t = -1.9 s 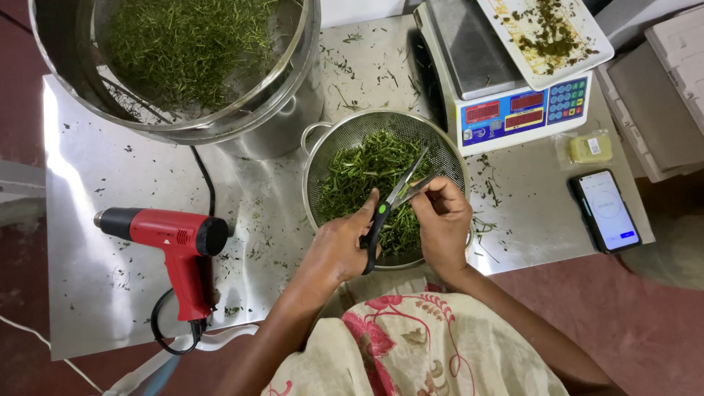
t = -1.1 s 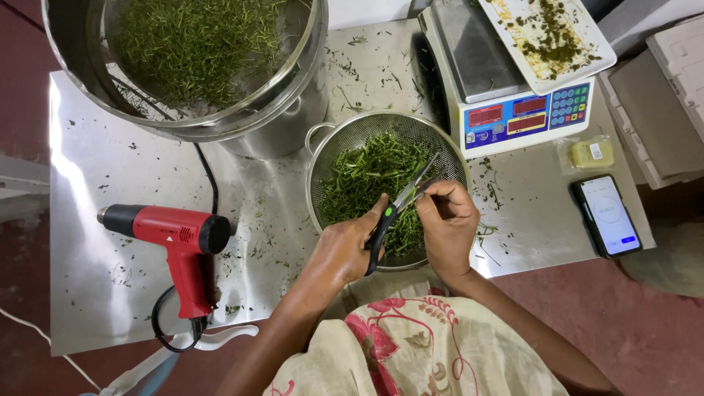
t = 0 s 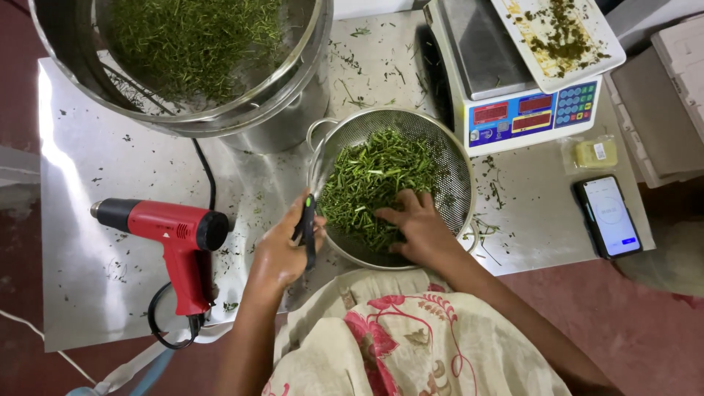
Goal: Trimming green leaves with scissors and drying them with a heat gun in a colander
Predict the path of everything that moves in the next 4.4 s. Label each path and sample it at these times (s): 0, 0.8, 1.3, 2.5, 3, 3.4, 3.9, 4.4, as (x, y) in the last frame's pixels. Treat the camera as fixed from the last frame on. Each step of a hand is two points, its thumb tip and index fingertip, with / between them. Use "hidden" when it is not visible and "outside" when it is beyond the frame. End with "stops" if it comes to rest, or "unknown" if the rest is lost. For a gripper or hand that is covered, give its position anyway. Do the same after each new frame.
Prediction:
black and green scissors: (309, 205) (309, 203) (356, 204) (369, 200) (368, 199) (365, 202) (362, 204) (371, 208)
left hand: (323, 238)/(306, 192) (320, 236)/(306, 199) (355, 243)/(346, 188) (362, 241)/(357, 178) (356, 240)/(359, 182) (350, 240)/(356, 184) (351, 245)/(355, 187) (363, 250)/(369, 191)
right hand: (392, 250)/(380, 214) (321, 178)/(323, 182) (396, 178)/(391, 163) (405, 177)/(406, 174) (404, 179)/(405, 175) (403, 181)/(405, 178) (395, 186)/(398, 179) (401, 190)/(405, 178)

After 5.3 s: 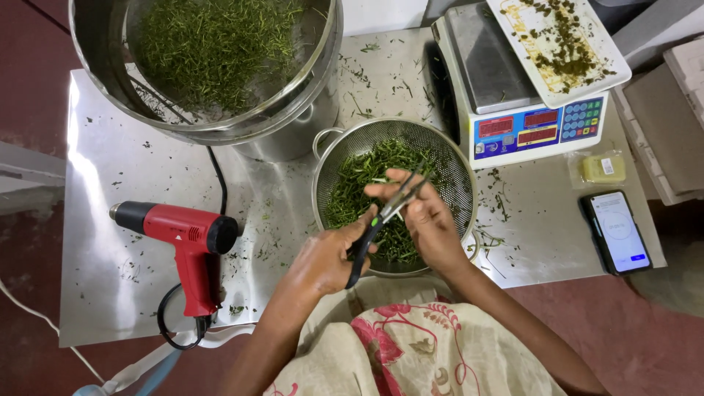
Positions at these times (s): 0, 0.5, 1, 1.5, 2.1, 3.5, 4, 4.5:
black and green scissors: (376, 221) (384, 228) (386, 226) (380, 234) (336, 229) stops
left hand: (370, 264)/(377, 212) (382, 262)/(392, 245) (379, 262)/(386, 253) (382, 272)/(391, 235) (346, 257)/(332, 225) stops
right hand: (417, 198)/(390, 171) (410, 195)/(399, 196) (408, 194)/(398, 196) (423, 184)/(401, 181) (391, 239)/(390, 189) (394, 228)/(394, 223) (421, 213)/(414, 197) (403, 259)/(397, 221)

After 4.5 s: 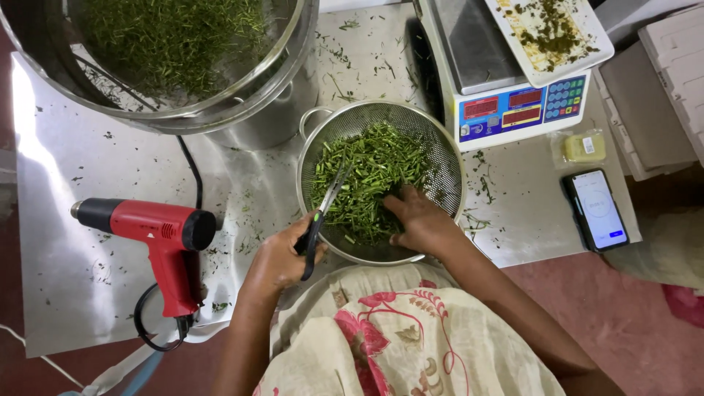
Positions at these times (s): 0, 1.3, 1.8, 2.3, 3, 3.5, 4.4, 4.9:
black and green scissors: (318, 217) (316, 215) (310, 199) (321, 153) (313, 152) (313, 152) (317, 154) (320, 155)
left hand: (329, 245)/(316, 209) (325, 247)/(316, 211) (327, 237)/(312, 202) (302, 184)/(307, 137) (301, 187)/(302, 142) (305, 181)/(302, 143) (302, 186)/(304, 145) (304, 189)/(307, 145)
right hand: (392, 245)/(385, 206) (430, 160)/(420, 154) (369, 227)/(354, 226) (417, 162)/(418, 156) (411, 177)/(405, 158) (427, 152)/(421, 140) (381, 245)/(364, 201) (420, 168)/(416, 143)

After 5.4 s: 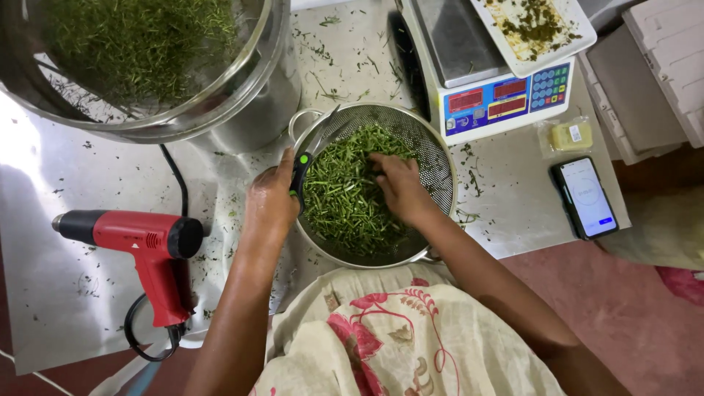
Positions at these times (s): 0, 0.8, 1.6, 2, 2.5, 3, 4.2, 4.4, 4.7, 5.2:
black and green scissors: (304, 160) (302, 160) (301, 162) (301, 165) (299, 165) (299, 165) (297, 163) (297, 164) (292, 165) (271, 209)
left hand: (292, 197)/(290, 151) (290, 194)/(289, 150) (290, 197)/(289, 152) (290, 200)/(287, 154) (295, 198)/(288, 156) (298, 195)/(287, 159) (296, 195)/(286, 158) (295, 194)/(285, 158) (307, 191)/(287, 155) (259, 234)/(241, 209)
right hand: (381, 178)/(370, 155) (381, 178)/(381, 173) (368, 209)/(366, 214) (378, 197)/(353, 173) (396, 174)/(397, 169) (378, 194)/(374, 180) (377, 181)/(377, 183) (370, 192)/(362, 176) (353, 224)/(346, 206) (368, 205)/(358, 190)

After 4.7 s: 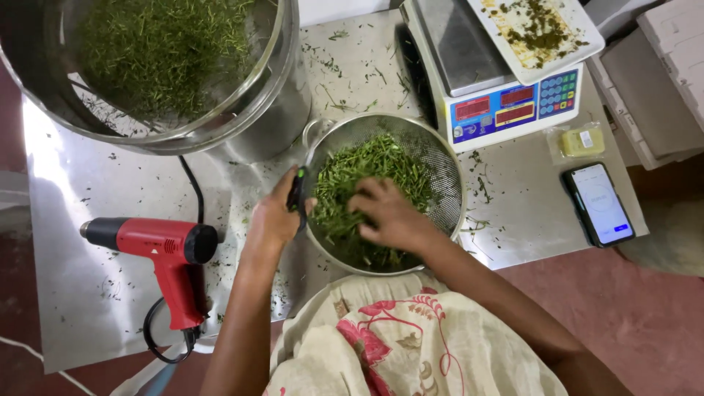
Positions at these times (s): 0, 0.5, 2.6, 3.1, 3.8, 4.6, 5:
black and green scissors: (300, 174) (283, 216) hidden hidden (301, 227) stops
red heat gun: (163, 242) (163, 242) (263, 254) (287, 210) (353, 130) (378, 83) (345, 122)
pile of trimmed green leaves: (372, 198) (370, 201) (366, 182) stops
left hand: (315, 199)/(296, 164) (270, 240)/(253, 217) (246, 347)/(247, 339) (289, 262)/(292, 249) (337, 171)/(332, 154) (351, 118)/(339, 122) (328, 163)/(306, 152)
right hand: (360, 231)/(353, 213) (375, 212)/(364, 197) (402, 158)/(399, 135) (401, 165)/(394, 139) (394, 172)/(391, 148) (399, 170)/(402, 144) (398, 173)/(398, 152)

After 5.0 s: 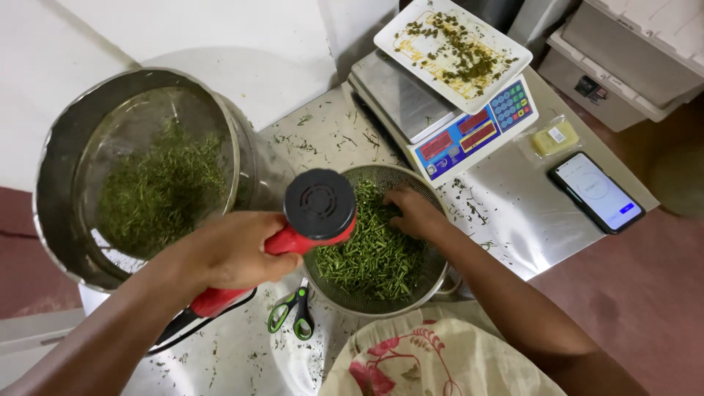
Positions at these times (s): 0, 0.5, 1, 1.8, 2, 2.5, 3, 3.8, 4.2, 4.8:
red heat gun: (311, 225) (307, 270) (339, 292) (322, 288) (323, 265) (307, 295) (327, 303) (315, 303) (313, 307) (337, 305)
pile of trimmed green leaves: (367, 244) (372, 247) (383, 244) (377, 249) (375, 247) (369, 246) (365, 244) (364, 243) (369, 237) (361, 237)
left hand: (306, 266)/(290, 256) (303, 326)/(293, 314) (332, 341)/(323, 327) (321, 338)/(313, 347) (324, 311)/(309, 319) (304, 346)/(309, 339) (323, 359)/(328, 353) (325, 360)/(322, 361) (335, 358)/(333, 345) (359, 348)/(353, 343)
right hand: (392, 224)/(385, 205) (371, 247)/(351, 212) (382, 287)/(385, 216) (404, 216)/(388, 203) (391, 265)/(388, 212) (387, 255)/(363, 220) (393, 255)/(378, 213) (402, 223)/(388, 204) (414, 223)/(398, 210) (392, 228)/(379, 223)

